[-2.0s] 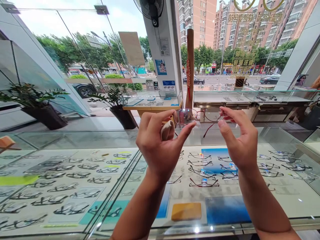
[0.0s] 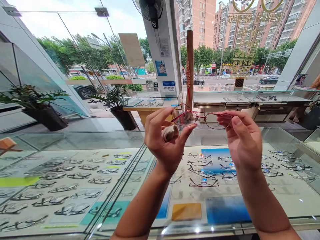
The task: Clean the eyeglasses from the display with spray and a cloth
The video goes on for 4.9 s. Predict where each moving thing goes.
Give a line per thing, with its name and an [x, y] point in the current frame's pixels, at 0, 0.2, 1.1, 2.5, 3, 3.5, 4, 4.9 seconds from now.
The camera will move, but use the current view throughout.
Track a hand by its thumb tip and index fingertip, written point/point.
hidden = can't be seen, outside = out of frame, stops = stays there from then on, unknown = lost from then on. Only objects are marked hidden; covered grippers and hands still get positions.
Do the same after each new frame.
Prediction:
red-framed eyeglasses: [199, 117] [199, 117] [200, 121] hidden hidden [159, 183] [162, 177] [163, 174]
beige cleaning cloth: hidden hidden hidden hidden outside [133, 193] [138, 188] [138, 189]
left hand: [196, 124]/[172, 109] [196, 125]/[173, 110] [196, 123]/[173, 111] [192, 133]/[189, 137] [173, 153]/[176, 165] [137, 145]/[142, 153] [147, 151]/[148, 157] [149, 159]/[147, 160]
right hand: [231, 118]/[223, 114] [230, 118]/[224, 115] [226, 116]/[224, 116] [193, 142]/[191, 143] [166, 167]/[164, 166] [176, 162]/[177, 164] [176, 165]/[178, 165] [174, 158]/[176, 153]

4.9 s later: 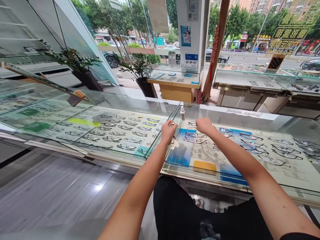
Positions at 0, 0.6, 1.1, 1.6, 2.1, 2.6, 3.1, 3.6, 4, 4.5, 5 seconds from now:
left hand: [175, 125]/[174, 125] [178, 125]/[175, 121] [212, 124]/[211, 125] [217, 128]/[214, 132] [221, 129]/[215, 135] [221, 129]/[216, 132] [214, 125]/[213, 128] [207, 119]/[206, 118] [207, 119]/[206, 118] [208, 120]/[206, 118] [209, 121]/[209, 120]
right hand: [194, 129]/[196, 126] [222, 125]/[219, 124] [225, 128]/[222, 127] [221, 131]/[218, 130] [221, 131]/[216, 130] [221, 128]/[221, 129] [224, 128]/[223, 130] [226, 129]/[226, 131] [226, 128]/[227, 131] [227, 128]/[227, 131] [228, 126]/[228, 129]

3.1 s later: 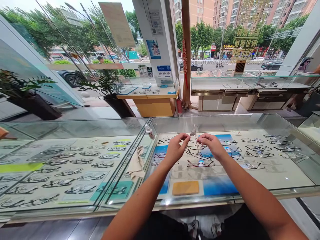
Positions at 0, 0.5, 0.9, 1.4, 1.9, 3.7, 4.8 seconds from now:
thin pale-framed eyeglasses: [194, 137] [195, 135] [195, 135] [195, 135] [196, 134] [216, 130] [193, 141]
small white spray bottle: [149, 132] [149, 132] [149, 132] [149, 132] [149, 132] hidden [183, 140]
left hand: [189, 137]/[189, 140] [180, 131]/[180, 131] [181, 132]/[180, 130] [181, 132]/[180, 131] [182, 134]/[182, 133] unknown
right hand: [198, 138]/[198, 141] [201, 139]/[202, 141] [201, 138]/[203, 141] [201, 138]/[203, 140] [202, 135]/[204, 138] [219, 127]/[218, 128] [191, 147]/[194, 147]

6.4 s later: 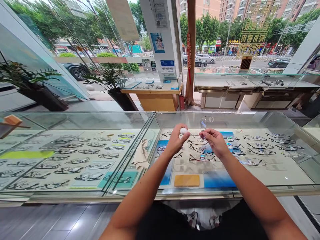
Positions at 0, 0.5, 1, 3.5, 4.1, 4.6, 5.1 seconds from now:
small white spray bottle: [183, 132] [150, 124] [153, 125] hidden [181, 129] [164, 124] [155, 122]
left hand: [188, 131]/[185, 131] [156, 126]/[153, 125] [159, 127]/[154, 124] unknown
right hand: [202, 132]/[202, 133] [205, 130]/[205, 131] [203, 130]/[203, 132] [205, 126]/[205, 128] stops

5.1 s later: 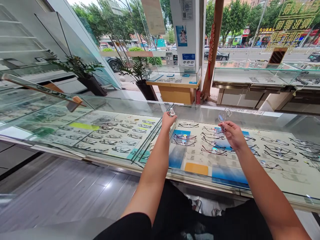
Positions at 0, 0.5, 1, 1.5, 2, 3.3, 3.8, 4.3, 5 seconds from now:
thin pale-framed eyeglasses: [222, 123] [220, 123] [221, 122] [220, 122] [218, 120] [223, 101] [222, 99] [239, 92] [236, 93]
beige cleaning cloth: [158, 140] [157, 140] [155, 144] [151, 140] hidden [208, 116] [210, 114] [223, 121] [222, 121]
left hand: [175, 115]/[170, 112] [164, 130]/[162, 129] [163, 130]/[161, 131] [159, 120]/[152, 124] [166, 117]/[162, 117] [198, 94]/[194, 98] [207, 96]/[199, 99] [233, 104]/[227, 103] [234, 112]/[232, 112]
right hand: [221, 123]/[222, 125] [221, 123]/[221, 124] [220, 123]/[221, 125] [219, 124]/[219, 125] [218, 121]/[217, 122] [224, 99]/[224, 102] [220, 97]/[221, 100] [236, 94]/[235, 97] [236, 95]/[230, 99]

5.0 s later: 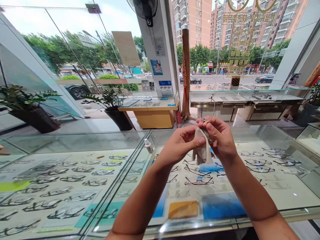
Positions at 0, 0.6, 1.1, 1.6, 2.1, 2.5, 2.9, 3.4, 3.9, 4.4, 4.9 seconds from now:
thin pale-framed eyeglasses: [206, 120] [204, 120] [204, 118] [204, 119] [203, 119] [203, 118] [193, 120] [192, 125] stops
beige cleaning cloth: [202, 146] [203, 144] [204, 141] [202, 143] [201, 143] [198, 141] [188, 133] [191, 136] [190, 138] [189, 141] [189, 140]
left hand: [209, 139]/[208, 137] [205, 131]/[202, 123] [207, 131]/[208, 133] [199, 126]/[205, 130] [205, 130]/[204, 127] [193, 120]/[195, 134] [178, 114]/[188, 122] [198, 130]/[193, 125] [190, 126]/[192, 127] [184, 117]/[186, 129] [195, 124]/[190, 126]
right hand: [206, 123]/[203, 125] [202, 123]/[202, 127] [205, 119]/[207, 121] [202, 123]/[203, 126] [201, 121]/[202, 125] [204, 119]/[205, 123] [194, 132]/[198, 136] [194, 135]/[192, 137] [194, 133]/[194, 134] [191, 139]/[189, 141] [192, 136]/[189, 138]

